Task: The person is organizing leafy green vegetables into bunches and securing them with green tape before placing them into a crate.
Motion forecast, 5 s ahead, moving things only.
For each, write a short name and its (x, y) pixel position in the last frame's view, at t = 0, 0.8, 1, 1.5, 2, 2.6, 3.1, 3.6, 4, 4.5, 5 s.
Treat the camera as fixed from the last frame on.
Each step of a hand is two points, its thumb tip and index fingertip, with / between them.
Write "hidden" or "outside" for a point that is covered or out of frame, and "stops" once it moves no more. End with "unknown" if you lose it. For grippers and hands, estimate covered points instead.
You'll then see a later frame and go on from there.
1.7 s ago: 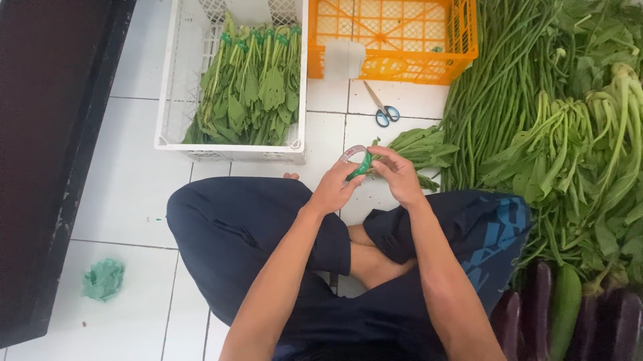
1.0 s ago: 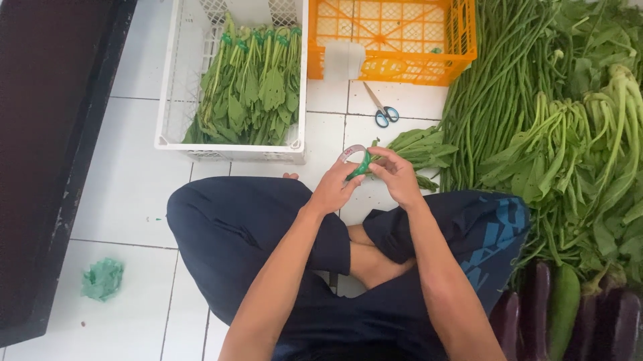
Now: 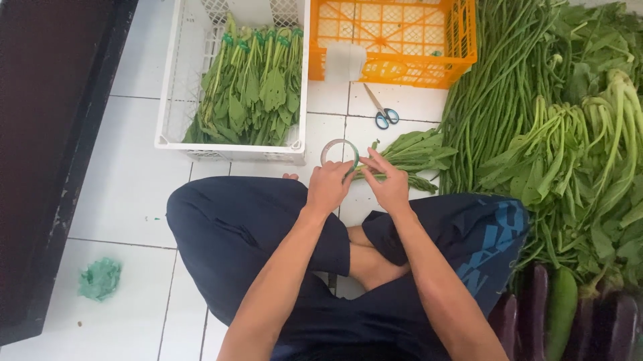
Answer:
roll of green tape: (340, 157) (337, 159) (338, 160) (339, 161) (340, 163) (339, 163) (340, 163) (341, 164) (343, 168) (343, 168) (349, 179)
left hand: (355, 172)/(354, 165) (350, 174)/(352, 170) (350, 175)/(352, 171) (352, 176)/(352, 172) (354, 178)/(354, 171) (353, 175)/(353, 175) (354, 176)/(352, 179) (355, 177)/(354, 179) (358, 179)/(358, 176) (353, 180)/(355, 180) (357, 196)/(361, 189)
right hand: (365, 171)/(370, 148) (364, 169)/(363, 157) (364, 169)/(363, 155) (363, 170)/(363, 160) (366, 169)/(364, 164) (362, 170)/(361, 159) (363, 170)/(363, 158) (365, 169)/(365, 161) (366, 169)/(365, 162) (365, 176)/(362, 168) (367, 189)/(372, 171)

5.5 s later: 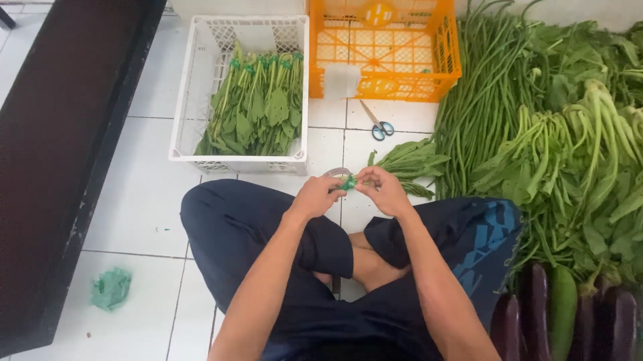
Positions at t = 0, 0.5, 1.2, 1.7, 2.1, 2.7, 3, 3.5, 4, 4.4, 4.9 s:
roll of green tape: (340, 182) (342, 177) (347, 177) (353, 179) (351, 175) (348, 163) (348, 161) (349, 164) (348, 162) (330, 158) (342, 169)
left hand: (344, 189)/(344, 184) (346, 183)/(352, 171) (350, 185)/(357, 169) (351, 189)/(356, 177) (349, 185)/(353, 177) (351, 180)/(356, 173) (352, 178)/(358, 174) (350, 178)/(353, 169) (347, 176)/(350, 166) (336, 169)/(336, 160) (344, 179)/(347, 167)
right hand: (357, 189)/(358, 178) (358, 183)/(358, 172) (363, 174)/(366, 165) (374, 163)/(373, 162) (369, 168)/(371, 163) (373, 165)/(374, 161) (376, 163)/(377, 160) (374, 164)/(376, 160) (372, 165)/(374, 161) (359, 181)/(361, 175) (378, 166)/(381, 162)

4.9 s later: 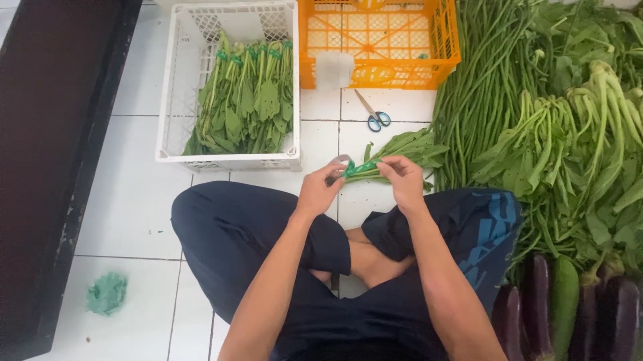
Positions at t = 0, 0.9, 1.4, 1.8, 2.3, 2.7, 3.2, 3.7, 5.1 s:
roll of green tape: (340, 169) (334, 177) (333, 176) (344, 185) (338, 189) (338, 188) (340, 186) (341, 185) (337, 174)
left hand: (342, 180)/(345, 168) (339, 181)/(347, 170) (338, 179)/(346, 170) (346, 189)/(354, 178) (342, 190)/(348, 176) (346, 189)/(352, 168) (346, 189)/(355, 174) (346, 187)/(352, 174) (340, 178)/(339, 158)
right hand: (378, 165)/(381, 161) (372, 171)/(374, 166) (371, 174)/(374, 168) (376, 158)/(380, 153) (360, 155)/(360, 149) (362, 154)/(361, 151) (362, 149)/(359, 147) (361, 144)/(361, 140) (379, 133)/(389, 130)

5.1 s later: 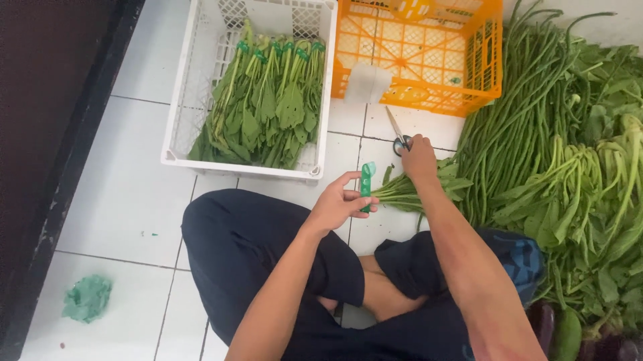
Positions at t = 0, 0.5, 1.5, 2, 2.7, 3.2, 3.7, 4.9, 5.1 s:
roll of green tape: (364, 195) (361, 196) (366, 197) (371, 203) (372, 203) (370, 196) (359, 183) (361, 172) (358, 171)
blue-handled scissors: (400, 135) (405, 138) (407, 203) (405, 207) (399, 205) (410, 193) (431, 165) (411, 148) (411, 147)
left hand: (368, 200)/(367, 177) (366, 201)/(365, 177) (370, 212)/(372, 184) (374, 215)/(379, 189) (374, 216)/(379, 186) (373, 211)/(367, 169) (362, 196)/(358, 163) (372, 189)/(364, 168) (371, 189)/(373, 181)
right hand: (401, 150)/(412, 148) (415, 149)/(421, 142) (420, 220)/(418, 204) (418, 220)/(416, 205) (412, 217)/(413, 204) (413, 212)/(428, 197) (435, 178)/(441, 189) (421, 163)/(418, 154) (404, 188)/(406, 173)

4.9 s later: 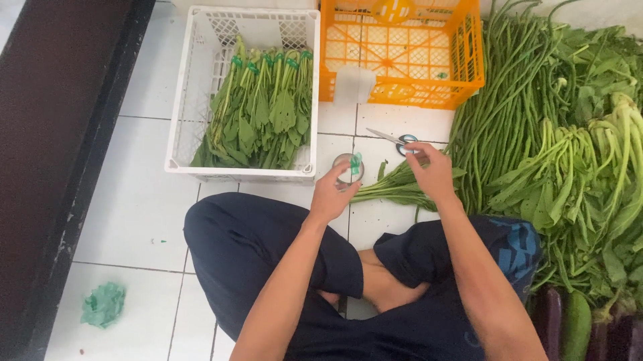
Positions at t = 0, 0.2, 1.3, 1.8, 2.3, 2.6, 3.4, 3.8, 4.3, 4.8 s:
strip of green tape: (356, 162) (365, 173) (372, 186) (372, 190) (373, 189) (371, 188) (364, 190) (363, 191) (360, 181) (361, 183)
left hand: (360, 184)/(352, 164) (359, 184)/(362, 177) (362, 193)/(367, 189) (361, 193)/(367, 189) (363, 196)/(365, 188) (362, 197)/(364, 188) (353, 187)/(356, 182) (352, 188)/(354, 182) (359, 188)/(354, 181) (364, 191)/(356, 183)
right hand: (408, 156)/(405, 147) (393, 181)/(394, 166) (377, 191)/(380, 182) (377, 190)/(380, 199) (385, 184)/(386, 198) (386, 183)/(383, 195) (372, 199)/(372, 212) (373, 201)/(371, 202) (371, 197)/(373, 182) (368, 199)/(369, 181)

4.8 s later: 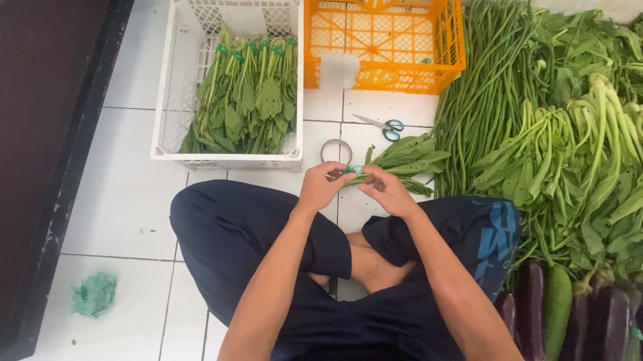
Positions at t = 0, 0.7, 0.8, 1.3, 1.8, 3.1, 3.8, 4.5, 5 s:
left hand: (356, 176)/(348, 170) (355, 178)/(348, 172) (358, 178)/(349, 172) (356, 182)/(352, 174) (354, 187)/(358, 176) (351, 186)/(348, 172) (326, 179)/(330, 171) (329, 186)/(326, 169) (328, 182)/(323, 171)
right hand: (361, 186)/(361, 169) (369, 181)/(358, 172) (369, 180)/(359, 170) (380, 173)/(372, 160) (379, 167)/(379, 164) (377, 166)/(378, 163) (376, 168)/(373, 161) (365, 177)/(357, 166) (362, 177)/(358, 168)

